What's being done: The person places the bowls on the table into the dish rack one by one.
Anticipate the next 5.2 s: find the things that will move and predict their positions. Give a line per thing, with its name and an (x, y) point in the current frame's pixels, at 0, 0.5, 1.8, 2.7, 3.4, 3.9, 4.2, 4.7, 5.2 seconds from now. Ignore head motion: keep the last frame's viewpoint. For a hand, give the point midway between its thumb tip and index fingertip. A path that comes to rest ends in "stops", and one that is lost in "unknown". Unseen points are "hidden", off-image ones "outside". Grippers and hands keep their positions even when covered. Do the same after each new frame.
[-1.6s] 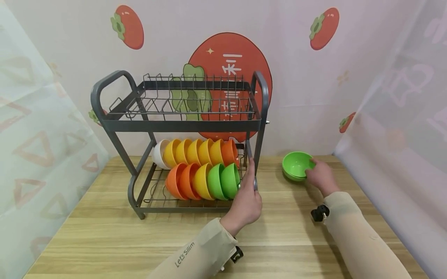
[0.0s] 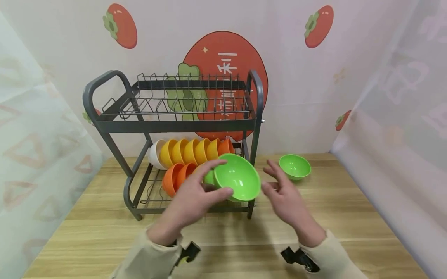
green plastic bowl: (237, 177) (167, 165) (159, 180) stops
left hand: (232, 177) (172, 166) (165, 179) (162, 179) (243, 177) (259, 179) (257, 175) (254, 178) (253, 178)
right hand: (263, 170) (252, 174) (251, 174) (251, 175) (252, 175) (252, 175) (254, 176) (295, 164) (304, 169)

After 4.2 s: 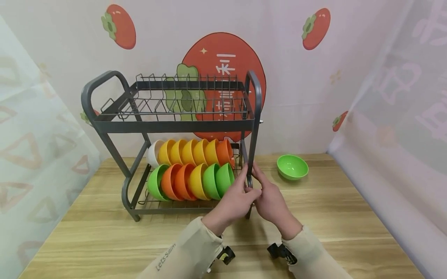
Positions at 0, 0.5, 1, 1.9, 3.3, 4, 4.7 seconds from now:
green plastic bowl: (293, 167) (291, 166) (292, 167) (283, 169) (169, 170) (146, 171) (147, 180)
left hand: (255, 175) (252, 178) (251, 178) (253, 182) (163, 167) (156, 180) (156, 183)
right hand: (252, 176) (292, 164) (301, 169) (294, 169) (250, 173) stops

